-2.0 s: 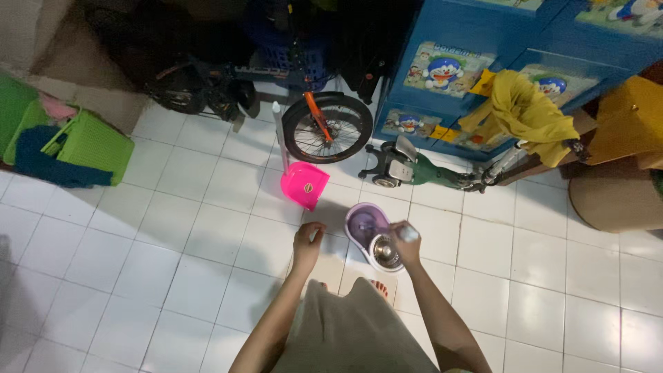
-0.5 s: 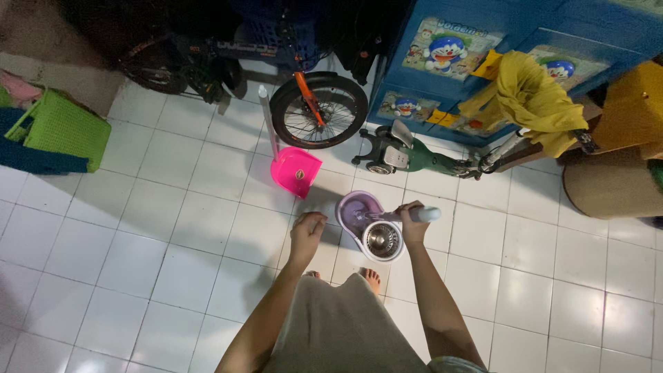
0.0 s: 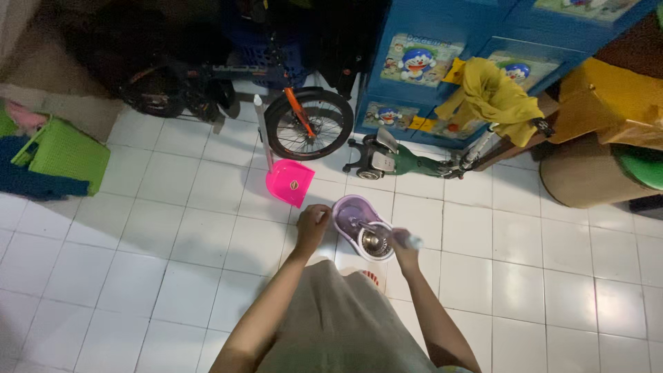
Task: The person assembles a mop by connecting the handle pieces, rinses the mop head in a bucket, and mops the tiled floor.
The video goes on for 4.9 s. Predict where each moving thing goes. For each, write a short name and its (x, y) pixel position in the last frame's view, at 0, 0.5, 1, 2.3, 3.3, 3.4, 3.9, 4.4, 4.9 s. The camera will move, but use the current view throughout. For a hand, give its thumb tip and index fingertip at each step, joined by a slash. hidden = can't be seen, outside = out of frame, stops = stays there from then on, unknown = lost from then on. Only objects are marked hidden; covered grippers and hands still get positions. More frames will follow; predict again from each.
purple spin mop: (381, 231) (394, 212) (401, 201) (445, 235) (405, 249) (410, 249) (440, 235) (421, 240) (433, 235)
left hand: (329, 213)/(328, 211) (394, 224)/(387, 214) (398, 211)/(395, 187) (330, 223)/(331, 220) (341, 225)/(341, 223) (340, 224)/(341, 222) (351, 226)/(352, 223) (345, 227)/(346, 223) (354, 225)/(355, 222)
right hand: (387, 235)/(390, 229) (402, 220)/(403, 203) (391, 204)/(393, 196) (482, 211)/(496, 212) (405, 245)/(409, 244) (411, 242)/(418, 244) (458, 219)/(460, 215) (423, 238)/(431, 232) (440, 227)/(443, 222)

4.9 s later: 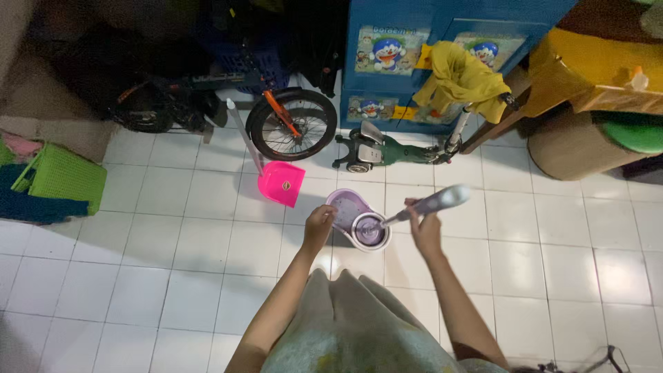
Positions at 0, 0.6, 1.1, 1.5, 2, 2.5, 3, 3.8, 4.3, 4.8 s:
purple spin mop: (406, 214) (417, 203) (395, 231) (406, 198) (416, 197) (419, 197) (414, 193) (391, 183) (282, 180) (135, 193)
left hand: (333, 214)/(335, 211) (331, 215)/(332, 212) (335, 218)/(335, 216) (345, 217)/(344, 214) (411, 213)/(406, 205) (419, 210)/(412, 203) (417, 204)/(409, 198) (336, 223)/(334, 219) (244, 241)/(243, 238) (189, 244)/(184, 240)
right hand: (411, 206)/(414, 201) (429, 197)/(442, 185) (388, 230)/(388, 224) (409, 191)/(415, 184) (416, 187)/(423, 180) (439, 200)/(445, 187) (395, 210)/(393, 205) (374, 193)/(379, 188) (270, 189)/(274, 188) (122, 203)/(130, 203)

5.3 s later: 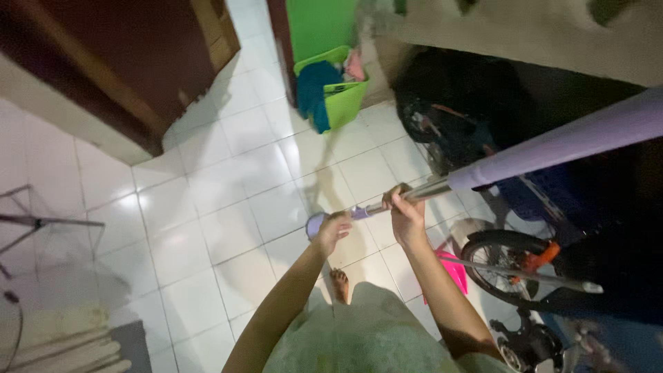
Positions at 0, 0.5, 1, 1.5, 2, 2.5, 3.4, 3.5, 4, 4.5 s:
purple spin mop: (418, 194) (317, 138) (179, 114) (76, 77) outside outside outside outside outside outside
left hand: (346, 216)/(349, 214) (278, 174)/(278, 166) (181, 172)/(171, 150) (84, 161)/(79, 154) (20, 149)/(16, 145) outside outside outside outside outside
right hand: (397, 197)/(397, 200) (284, 131)/(288, 138) (134, 108)/(143, 113) (67, 86)/(73, 89) outside outside outside outside outside outside

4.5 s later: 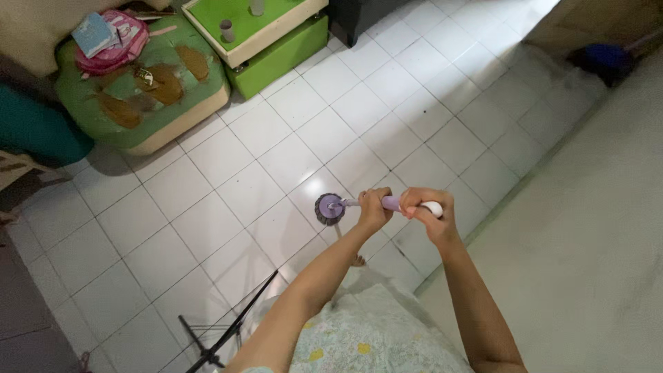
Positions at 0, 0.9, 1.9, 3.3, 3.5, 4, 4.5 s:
purple spin mop: (373, 203) (337, 139) (400, 69) (458, 62) (455, 62) (455, 56) (336, 97)
left hand: (388, 203)/(388, 201) (359, 150)/(356, 142) (411, 100)/(412, 96) (467, 93)/(466, 89) (468, 91)/(467, 88) (466, 85)/(467, 83) (350, 115)/(349, 112)
right hand: (411, 210)/(413, 214) (395, 103)/(393, 115) (434, 62)/(435, 71) (536, 35)/(530, 45) (537, 29)/(533, 39) (534, 33)/(528, 42) (399, 64)/(398, 69)

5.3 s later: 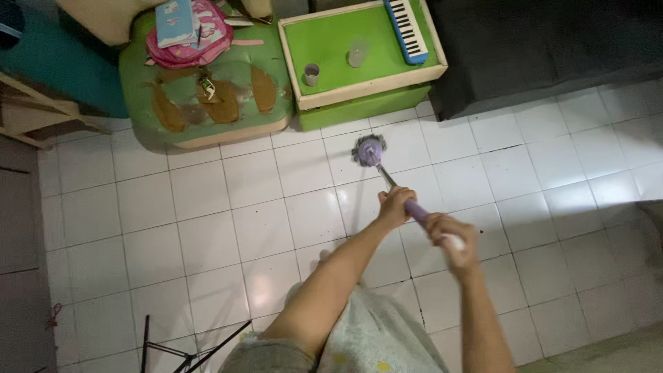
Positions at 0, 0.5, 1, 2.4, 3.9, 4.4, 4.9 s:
purple spin mop: (396, 191) (287, 214) (323, 158) (379, 188) (442, 320) (249, 297) (190, 290)
left hand: (411, 212)/(413, 204) (319, 220)/(319, 219) (349, 176)/(349, 170) (408, 211)/(405, 205) (465, 332)/(466, 329) (287, 289)/(282, 282) (245, 277)/(245, 275)
right hand: (440, 240)/(438, 243) (360, 219)/(356, 232) (366, 176)/(358, 185) (457, 231)/(441, 237) outside (318, 321)/(321, 330) (221, 313)/(227, 321)

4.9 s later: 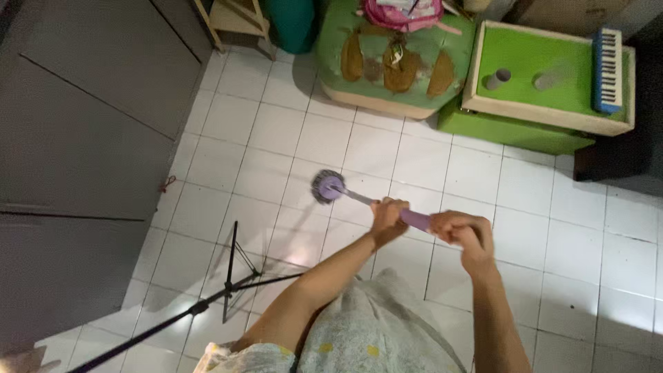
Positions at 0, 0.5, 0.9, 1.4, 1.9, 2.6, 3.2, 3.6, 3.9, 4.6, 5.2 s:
purple spin mop: (379, 205) (348, 172) (308, 129) (330, 103) (244, 87) (128, 133) (158, 57) (156, 66) (142, 146) (231, 71) (216, 143)
left hand: (403, 221)/(406, 220) (374, 186)/(376, 180) (340, 157)/(338, 142) (363, 114)/(363, 116) (281, 98)/(282, 101) (178, 135)/(175, 137) (200, 66)/(198, 67) (198, 64)/(193, 68) (184, 139)/(181, 144) (272, 83)/(271, 82) (252, 139)/(251, 145)
right hand: (456, 228)/(448, 239) (411, 201)/(407, 202) (356, 148)/(353, 156) (393, 83)/(392, 92) (286, 66)/(286, 78) (137, 79)/(144, 86) (163, 39)/(164, 55) (176, 0)/(180, 19) (167, 96)/(169, 105) (258, 37)/(259, 53) (256, 90)/(258, 104)

